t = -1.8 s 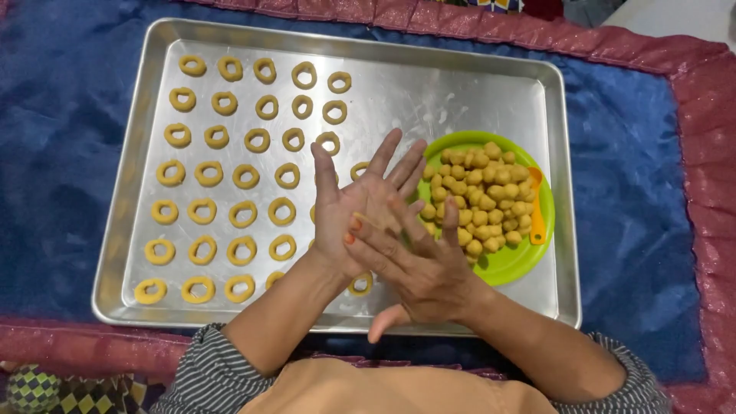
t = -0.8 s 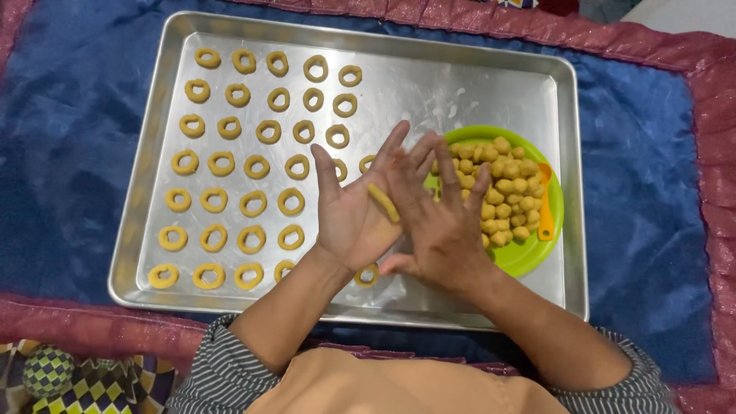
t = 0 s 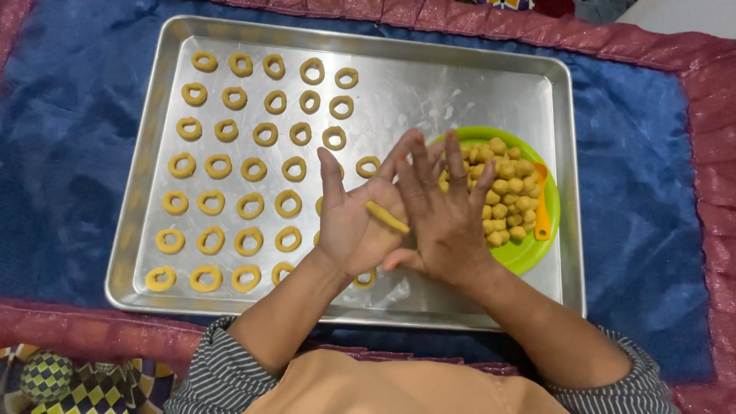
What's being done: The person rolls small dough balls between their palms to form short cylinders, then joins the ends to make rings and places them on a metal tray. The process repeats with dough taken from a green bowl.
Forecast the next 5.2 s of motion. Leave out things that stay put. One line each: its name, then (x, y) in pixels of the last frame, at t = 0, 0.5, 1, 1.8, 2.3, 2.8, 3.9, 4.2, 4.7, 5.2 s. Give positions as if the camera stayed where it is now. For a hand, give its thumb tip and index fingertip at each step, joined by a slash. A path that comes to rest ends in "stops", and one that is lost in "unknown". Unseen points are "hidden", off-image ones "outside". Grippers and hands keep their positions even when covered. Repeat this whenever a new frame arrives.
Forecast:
yellow dough piece: (388, 217) hidden hidden (373, 195) hidden hidden (387, 204) (404, 204) (428, 212) (437, 174)
left hand: (323, 149)/(422, 131) (318, 149)/(403, 133) (315, 145)/(402, 129) (319, 142)/(406, 129) (314, 140)/(402, 127) (319, 145)/(408, 129) (329, 141)/(421, 133) (328, 141)/(426, 133) (422, 186)/(432, 189) (375, 148)/(380, 135)
right hand: (383, 270)/(398, 158) (365, 319)/(355, 215) (360, 334)/(339, 236) (366, 278)/(374, 174) (361, 306)/(346, 215) (369, 288)/(359, 193) (372, 286)/(375, 182) (391, 255)/(398, 154) (428, 179)/(423, 173) (407, 194)/(412, 167)

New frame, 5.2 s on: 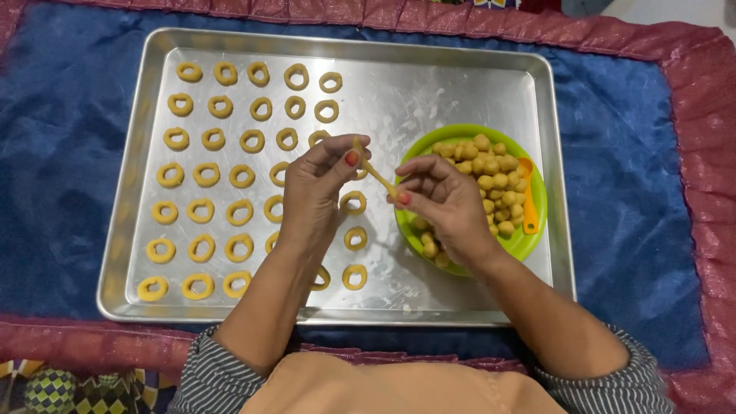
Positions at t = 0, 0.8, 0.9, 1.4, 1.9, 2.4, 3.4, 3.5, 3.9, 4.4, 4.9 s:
yellow dough piece: (377, 175) (407, 191) (408, 191) (396, 195) (347, 140) (333, 151) stops
left hand: (360, 151)/(365, 138) (393, 186)/(389, 174) (394, 189)/(391, 177) (378, 160)/(378, 134) (350, 126)/(350, 124) (344, 121)/(352, 114) (313, 155)/(388, 124) (295, 156)/(370, 118) (292, 161)/(372, 116) (297, 158)/(391, 129) (301, 152)/(390, 124)
right hand: (394, 195)/(398, 168) (406, 178)/(408, 166) (405, 178)/(406, 167) (384, 143)/(391, 135) (371, 118)/(368, 124) (385, 111)/(375, 106) (352, 298)/(377, 183) (339, 336)/(342, 220) (337, 327)/(347, 220) (339, 352)/(332, 248) (347, 313)/(341, 216)

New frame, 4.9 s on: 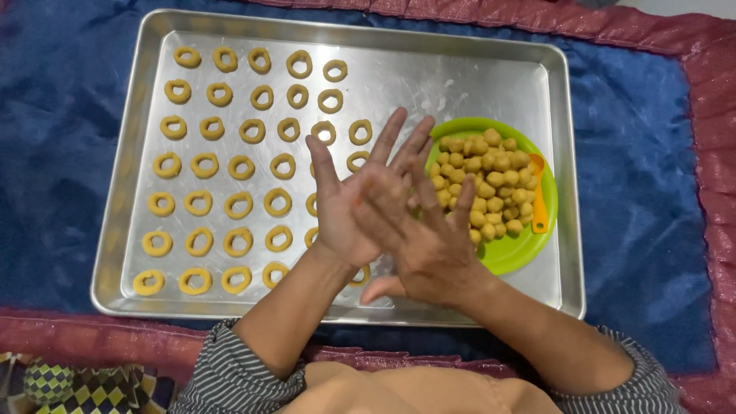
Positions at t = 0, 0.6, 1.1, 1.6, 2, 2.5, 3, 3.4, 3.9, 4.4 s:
yellow dough piece: hidden hidden hidden (375, 195) (392, 198) (374, 196) (387, 195) (398, 193) (379, 223) hidden
left hand: (313, 137)/(405, 110) (317, 136)/(415, 111) (323, 137)/(438, 124) (315, 135)/(406, 113) (318, 134)/(425, 118) (316, 133)/(415, 118) (311, 131)/(405, 115) (315, 129)/(424, 115) (313, 128)/(419, 115) (299, 131)/(387, 114)
right hand: (357, 303)/(353, 204) (363, 290)/(364, 189) (377, 292)/(389, 176) (366, 276)/(378, 169) (382, 257)/(395, 146) (378, 290)/(374, 178) (363, 285)/(354, 186) (394, 253)/(402, 137) (395, 282)/(390, 167) (360, 318)/(338, 221)

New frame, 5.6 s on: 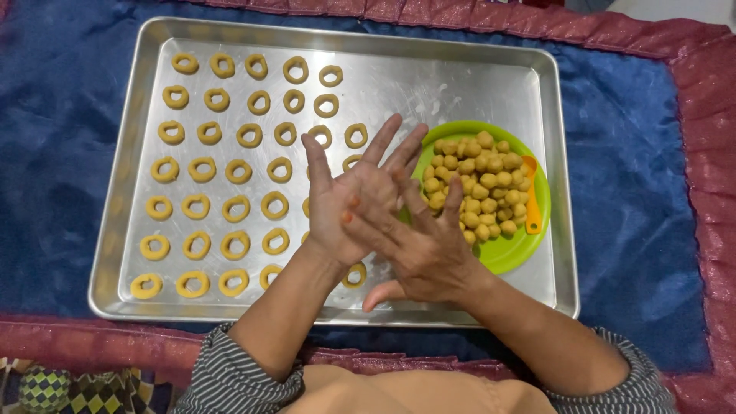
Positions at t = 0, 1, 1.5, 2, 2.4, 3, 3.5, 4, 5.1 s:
yellow dough piece: hidden hidden (375, 212) (375, 216) (399, 216) (417, 184) (416, 168) (417, 180) (359, 106)
left hand: (307, 135)/(400, 116) (310, 136)/(396, 119) (325, 142)/(413, 130) (325, 140)/(414, 128) (340, 142)/(426, 134) (413, 166)/(410, 156) (385, 156)/(386, 141) (403, 174)/(399, 157) (350, 100)/(355, 99)
right hand: (359, 311)/(343, 216) (351, 320)/(343, 218) (355, 297)/(369, 181) (353, 293)/(360, 184) (374, 220)/(376, 198) (389, 200)/(396, 157) (429, 167)/(424, 150) (415, 170)/(418, 152) (379, 91)/(373, 91)

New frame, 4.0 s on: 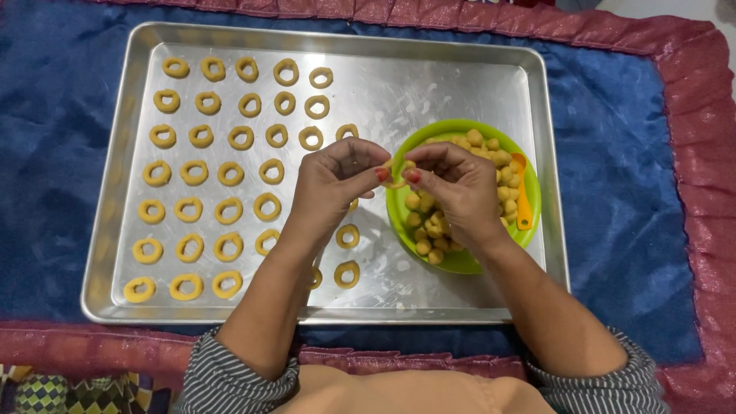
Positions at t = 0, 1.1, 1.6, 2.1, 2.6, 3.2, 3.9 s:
yellow dough piece: (397, 175) (347, 107) (335, 113) stops
yellow dough piece: hidden hidden hidden hidden (410, 180) (390, 199) (365, 223)
left hand: (394, 173)/(389, 157) (342, 103)/(347, 101) (336, 83)/(346, 72) (393, 138)/(388, 105) (321, 141)/(386, 120) (294, 151)/(377, 114) (291, 148)/(382, 121)
right hand: (406, 169)/(408, 151) (371, 93)/(365, 93) (383, 93)/(373, 87) (415, 168)/(416, 169) (398, 186)/(409, 171) (336, 312)/(344, 203) (337, 341)/(332, 232)

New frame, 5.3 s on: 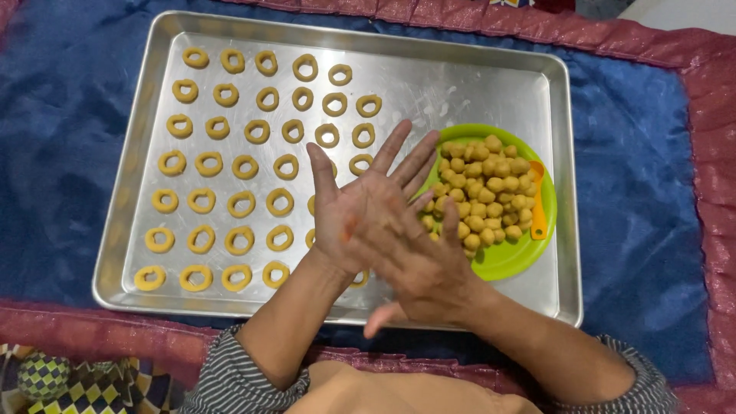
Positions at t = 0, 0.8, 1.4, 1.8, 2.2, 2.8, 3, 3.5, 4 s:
yellow dough piece: hidden hidden (395, 212) (381, 215) (367, 218) (390, 214) (390, 216) (390, 221) hidden
left hand: (312, 143)/(411, 121) (309, 145)/(404, 123) (315, 143)/(425, 128) (313, 144)/(412, 127) (316, 145)/(417, 129) (325, 145)/(426, 133) (316, 143)/(410, 128) (320, 145)/(430, 133) (312, 143)/(406, 125)
right hand: (362, 339)/(342, 237) (361, 340)/(342, 240) (398, 284)/(395, 168) (367, 316)/(362, 211) (369, 313)/(366, 204) (382, 283)/(388, 171) (363, 320)/(342, 224) (390, 289)/(393, 176) (364, 316)/(347, 220)

